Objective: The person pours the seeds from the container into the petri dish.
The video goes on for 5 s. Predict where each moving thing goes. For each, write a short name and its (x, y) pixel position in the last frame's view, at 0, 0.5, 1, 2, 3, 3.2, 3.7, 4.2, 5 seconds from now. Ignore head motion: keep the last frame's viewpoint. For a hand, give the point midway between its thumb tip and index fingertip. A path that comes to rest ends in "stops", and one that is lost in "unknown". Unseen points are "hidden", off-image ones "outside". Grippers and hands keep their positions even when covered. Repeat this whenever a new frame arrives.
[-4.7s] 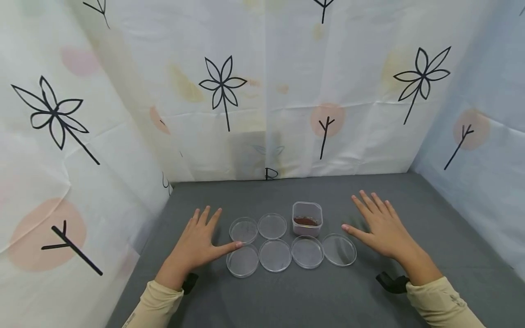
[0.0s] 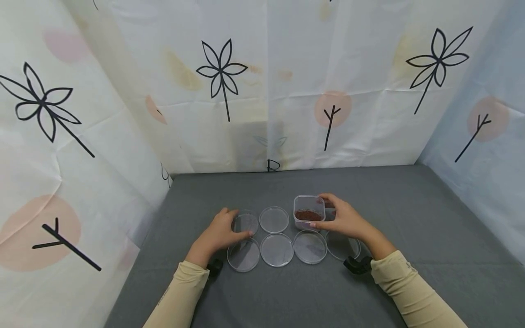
clear square plastic seed container: (309, 211) (305, 204) (288, 199) (259, 206) (254, 208) stops
right hand: (314, 210) (309, 203) (290, 200) (260, 208) (251, 210) stops

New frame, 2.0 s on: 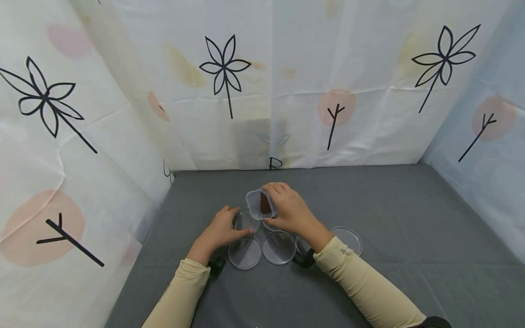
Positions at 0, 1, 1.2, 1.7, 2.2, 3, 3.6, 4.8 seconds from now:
clear square plastic seed container: (262, 204) (257, 206) (256, 206) (255, 207) (255, 207) (254, 206) (257, 205) (317, 195)
right hand: (262, 206) (253, 208) (252, 209) (251, 209) (250, 209) (250, 209) (255, 208) (322, 194)

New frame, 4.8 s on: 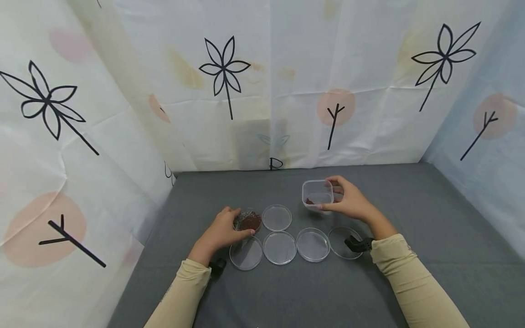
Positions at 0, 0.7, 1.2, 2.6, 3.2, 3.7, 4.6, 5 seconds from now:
clear square plastic seed container: (317, 195) (324, 203) stops
right hand: (322, 194) (330, 200) (331, 199) (289, 208) (279, 214) (280, 216) stops

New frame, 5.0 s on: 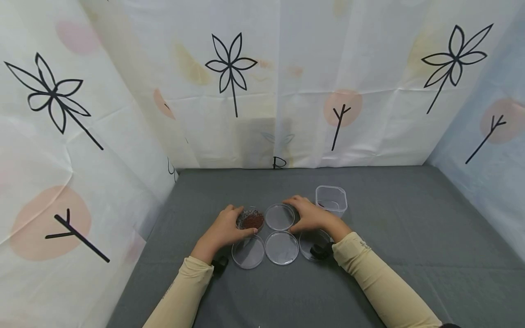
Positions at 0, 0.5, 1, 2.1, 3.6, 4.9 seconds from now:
clear round petri dish lid: (281, 216) (280, 217) (280, 215) (282, 210) (263, 216) (249, 217)
right hand: (284, 217) (284, 218) (284, 215) (271, 211) (262, 215) (248, 219)

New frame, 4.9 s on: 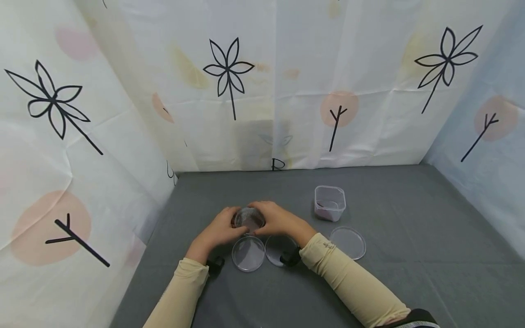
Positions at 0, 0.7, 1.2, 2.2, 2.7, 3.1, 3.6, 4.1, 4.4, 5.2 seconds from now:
left hand: (243, 218) (243, 219) (244, 220) (244, 220) (243, 223) (241, 223) (239, 240) (244, 254) stops
right hand: (248, 220) (252, 221) (263, 215) (306, 196) (327, 192) (330, 196) stops

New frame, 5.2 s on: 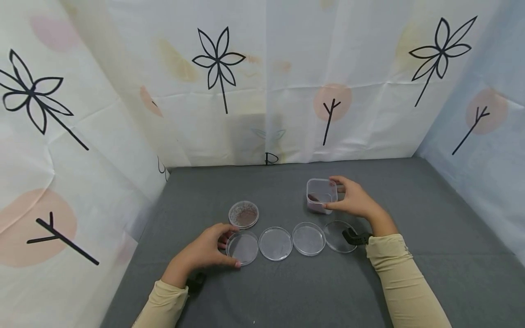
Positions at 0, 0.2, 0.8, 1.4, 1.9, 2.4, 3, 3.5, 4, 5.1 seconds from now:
clear square plastic seed container: (322, 195) (320, 192) (297, 194) (267, 210) (257, 220) (254, 222) stops
right hand: (326, 192) (325, 190) (299, 195) (267, 211) (255, 223) (251, 227) (248, 231) stops

